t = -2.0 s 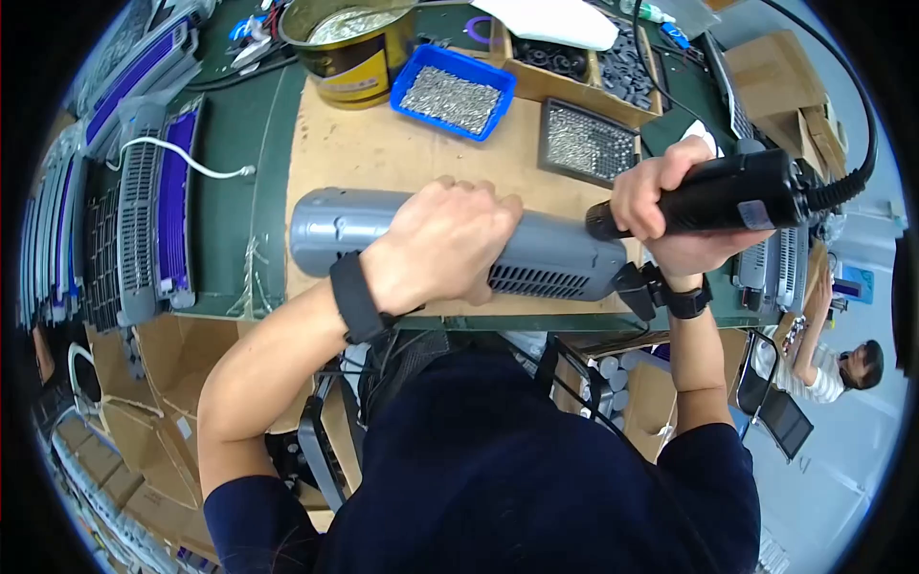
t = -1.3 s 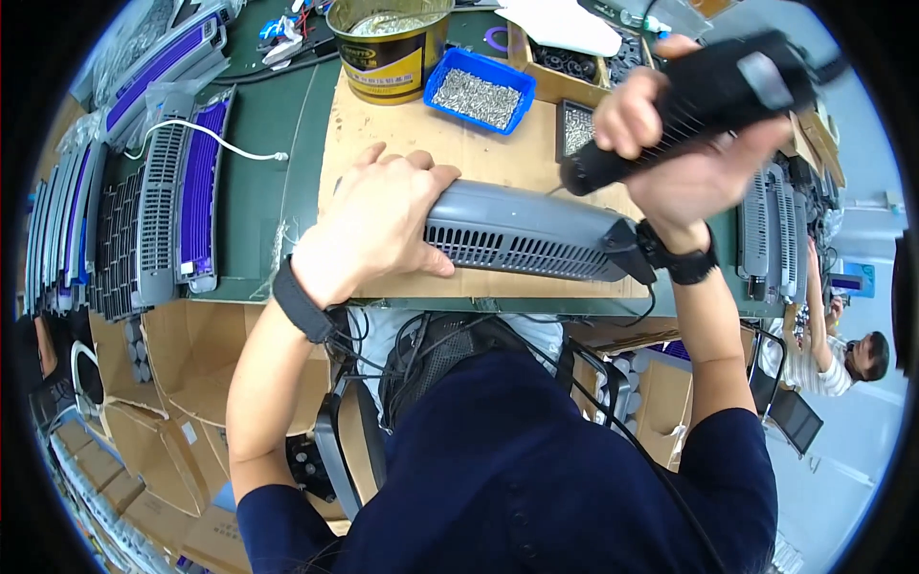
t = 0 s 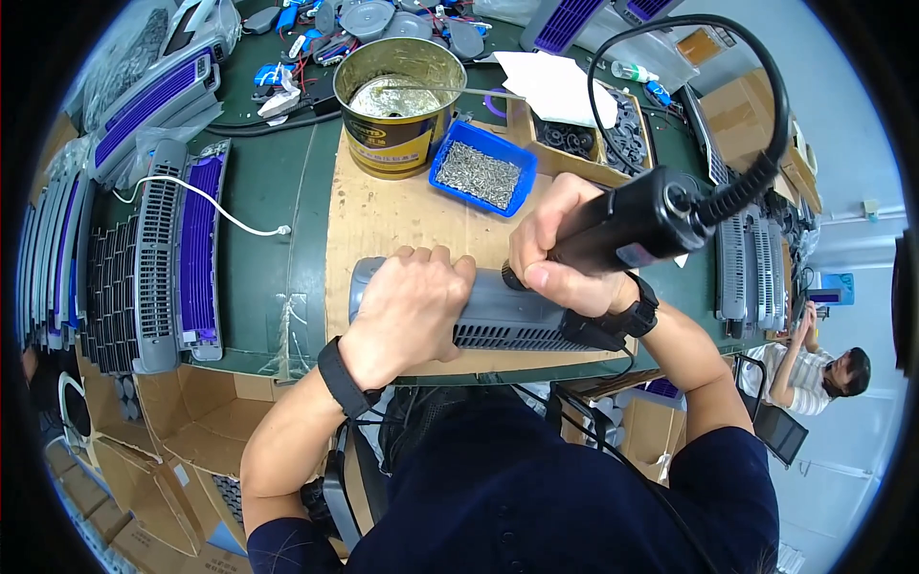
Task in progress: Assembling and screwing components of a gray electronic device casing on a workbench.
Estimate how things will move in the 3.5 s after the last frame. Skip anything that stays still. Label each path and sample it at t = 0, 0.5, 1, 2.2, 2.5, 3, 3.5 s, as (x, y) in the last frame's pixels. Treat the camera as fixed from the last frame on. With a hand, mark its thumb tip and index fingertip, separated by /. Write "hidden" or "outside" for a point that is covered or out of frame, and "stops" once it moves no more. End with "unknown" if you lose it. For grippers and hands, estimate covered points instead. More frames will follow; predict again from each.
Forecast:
gray tower fan with purple grille: (485, 304) (448, 306) (440, 310) (496, 307) (499, 307) (509, 291) (536, 290)
black electric screwdriver: (610, 230) (635, 179) (439, 124) (704, 116) (668, 225) (659, 265) (659, 265)
left hand: (441, 331)/(447, 287) (407, 339)/(385, 226) (413, 344)/(394, 241) (401, 347)/(384, 263) (389, 350)/(389, 263) (405, 331)/(377, 230) (408, 242)/(414, 257)
right hand: (519, 273)/(548, 231) (559, 226)/(563, 149) (379, 181)/(369, 122) (677, 84)/(675, 77) (662, 241)/(682, 216) (600, 339)/(617, 265) (642, 293)/(625, 263)

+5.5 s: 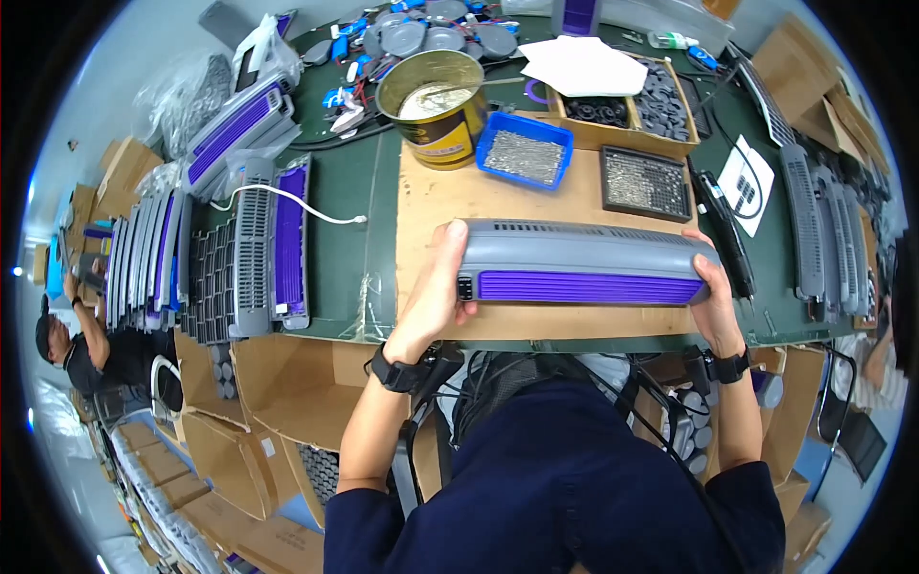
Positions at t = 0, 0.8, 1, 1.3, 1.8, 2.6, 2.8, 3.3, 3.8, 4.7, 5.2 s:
gray tower fan with purple grille: (589, 264) (773, 490) (739, 436) (724, 391) hidden hidden hidden hidden hidden hidden hidden
gray vented casing half: (804, 222) (804, 222) (804, 222) (804, 222) (804, 222) (690, 288) (635, 278) (625, 247) (600, 267) (623, 270) (623, 270)
left hand: (459, 224)/(477, 243) (525, 260)/(529, 245) (540, 266)/(543, 249) (516, 281)/(519, 263) (509, 273)/(511, 259) (263, 269)/(259, 258) (210, 280)/(207, 279) (224, 262)/(217, 262) (260, 245)/(242, 243) (250, 238)/(234, 238) (260, 250)/(235, 247)
right hand: (699, 257)/(685, 232) (785, 529)/(797, 530) (751, 449)/(773, 454) (730, 392)/(755, 394) (802, 238)/(819, 234) (671, 266)/(661, 258) (646, 238)/(629, 240) (637, 248)/(647, 245) (599, 251)/(612, 249) (629, 108)/(624, 87) (620, 86)/(619, 77)

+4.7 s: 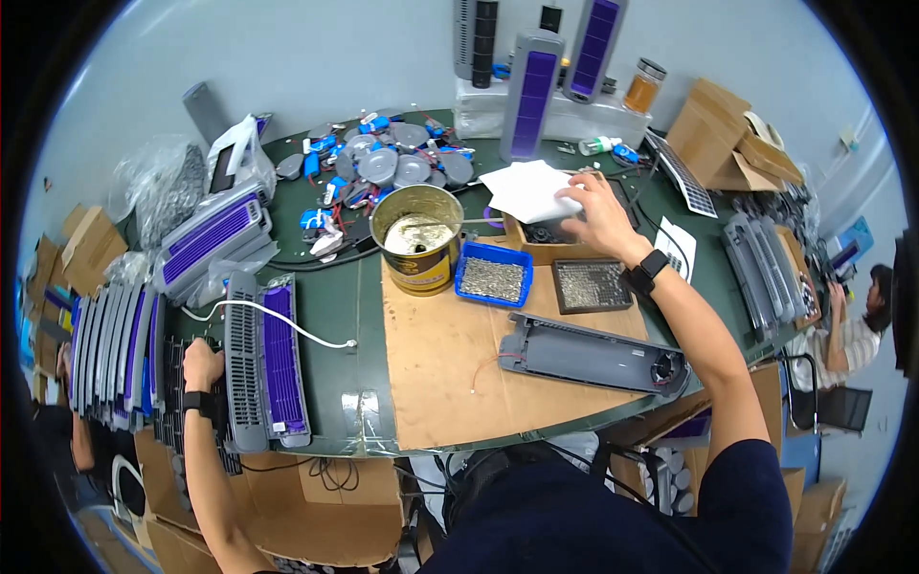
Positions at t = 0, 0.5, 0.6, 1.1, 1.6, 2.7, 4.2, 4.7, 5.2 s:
black cylindrical fan rotor: (215, 406) (214, 408) (202, 421) (155, 499) (308, 437) (431, 396) (526, 278) (530, 267) (547, 281)
white paper sheets: (531, 191) (526, 183) (534, 174) (558, 189) (525, 235) (546, 177) stops
left hand: (221, 350)/(204, 348) (232, 364)/(205, 357) (226, 360)/(195, 352) (278, 402)/(244, 386) (387, 389)/(358, 363) (460, 341)/(413, 317) (476, 345)/(464, 333) (468, 341)/(459, 329) (462, 337)/(456, 328)
right hand: (569, 218)/(565, 201) (561, 200)/(560, 192) (581, 180)/(581, 177) (600, 204)/(584, 203) (558, 253)/(548, 248) (604, 190)/(607, 163) (575, 321)/(558, 261) (591, 306)/(557, 259) (591, 332)/(576, 275)

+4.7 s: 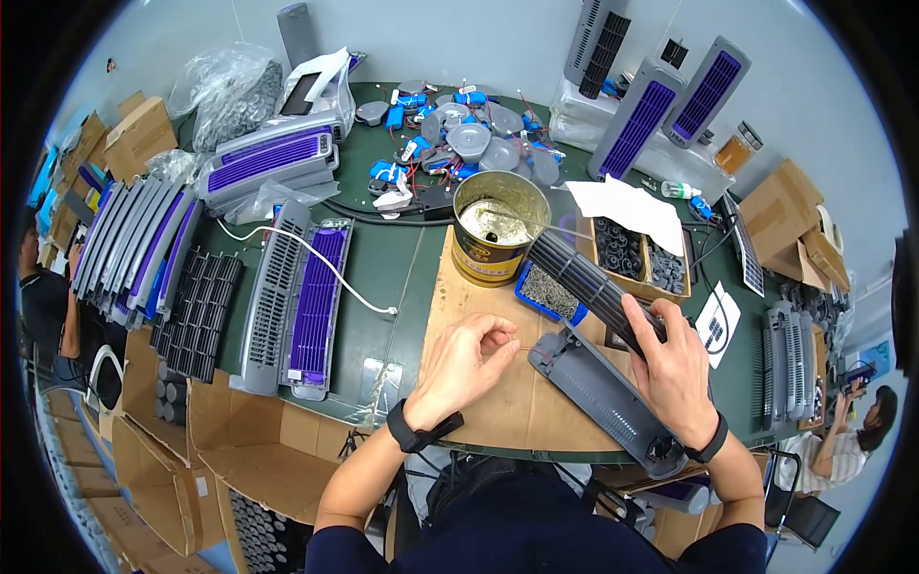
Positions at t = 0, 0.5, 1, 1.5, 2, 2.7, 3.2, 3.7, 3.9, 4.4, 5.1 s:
gray vented casing half: (606, 397) (606, 397) (606, 397) (614, 408) (552, 399) stops
black cylindrical fan rotor: (599, 294) (609, 313) (602, 384) (544, 374) (561, 404) (529, 388) stops
left hand: (514, 347)/(508, 332) (511, 342)/(507, 331) (628, 430)/(649, 407) (558, 400)/(597, 368) (561, 433)/(605, 386) (554, 413)/(567, 375) (558, 419)/(572, 387) (550, 416)/(569, 389) stops
right hand: (642, 350)/(631, 297) (637, 377)/(640, 317) (660, 418)/(626, 401) (645, 464)/(679, 407) (620, 447)/(623, 366) (604, 440)/(622, 377) (600, 441)/(621, 374) (597, 443)/(616, 375) (596, 444)/(615, 376) (595, 440)/(614, 375) (590, 439)/(612, 375)

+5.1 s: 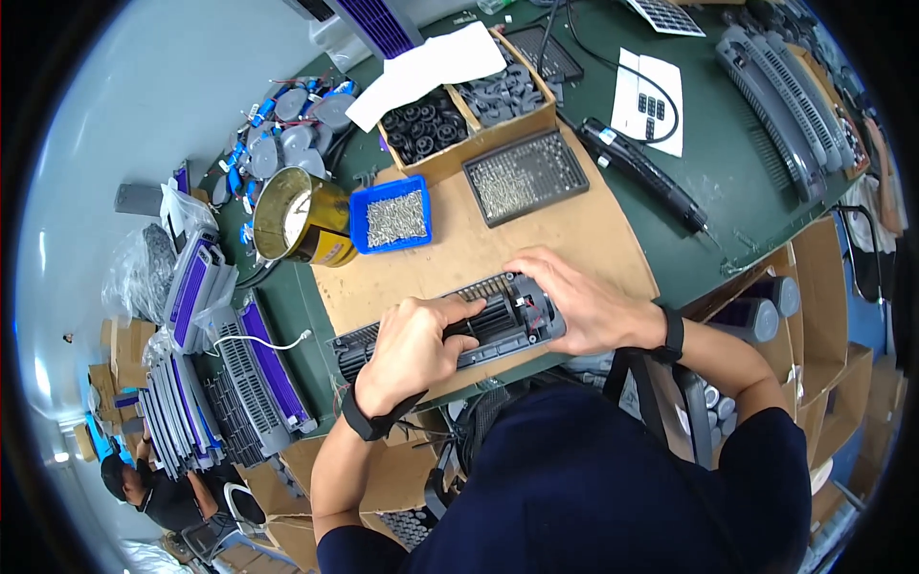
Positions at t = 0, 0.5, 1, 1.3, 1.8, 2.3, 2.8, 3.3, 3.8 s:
black cylindrical fan rotor: (434, 334) (431, 338) (430, 329) (425, 334) (431, 330) (442, 327) (444, 326) (448, 333) (455, 315)
left hand: (467, 343)/(478, 305) (469, 338)/(467, 303) (335, 355)/(336, 364) (340, 342)/(342, 358) (351, 337)/(348, 359) (372, 349)/(361, 356) (469, 360)/(456, 346) (429, 346)/(388, 323) (365, 345)/(359, 330)
right hand: (546, 337)/(509, 264) (546, 341)/(509, 271) (517, 258)/(503, 270) (517, 282)/(506, 281) (528, 276)/(512, 273) (527, 264)/(524, 260) (451, 122)/(438, 121) (393, 199)/(390, 194) (485, 319)/(468, 289)

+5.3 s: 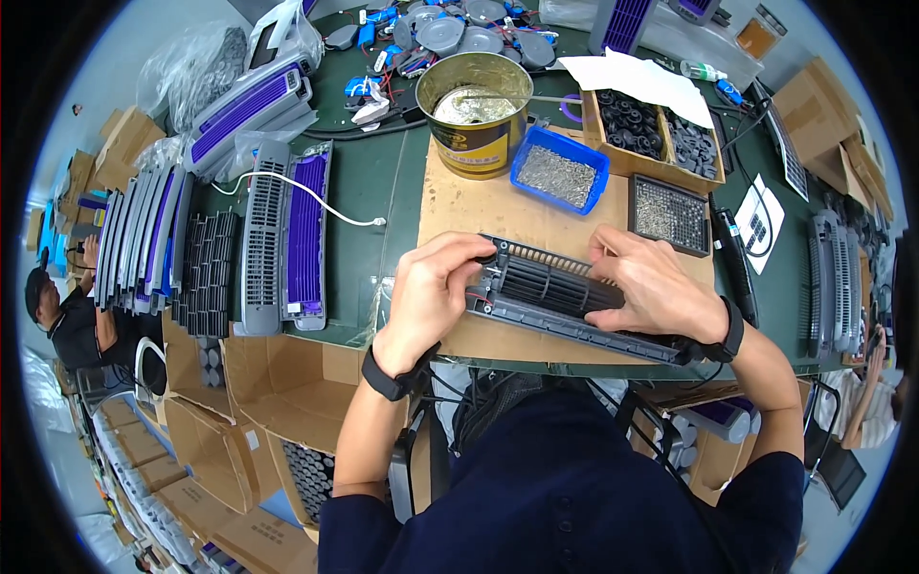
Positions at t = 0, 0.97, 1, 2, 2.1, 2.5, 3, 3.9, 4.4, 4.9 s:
gray vented casing half: (582, 298) (581, 301) (581, 301) (585, 302) (584, 304) (595, 307) (589, 303) (583, 302) (583, 303) (613, 307)
small black round bearing: (488, 263) (485, 280) (486, 280) (488, 281) (488, 281) (489, 281) (489, 281) hidden hidden hidden
small gray retaining bracket: hidden hidden hidden hidden hidden (678, 146) (589, 220) (494, 280) (494, 281) (525, 274)
left hand: (467, 263)/(487, 248) (485, 288)/(485, 268) (486, 288)/(485, 268) (497, 277)/(492, 275) (492, 275)/(488, 276) (478, 253)/(477, 264) (491, 250)/(488, 243) (489, 277)/(484, 264) (487, 263)/(473, 232) (528, 199)/(523, 182)
right hand: (605, 321)/(609, 283) (604, 323)/(616, 287) (603, 324)/(616, 287) (607, 318)/(617, 286) (611, 305)/(616, 276) (688, 153)/(684, 136) (616, 211)/(596, 197) (585, 337)/(544, 245) (585, 339)/(545, 247) (599, 209)/(584, 184)

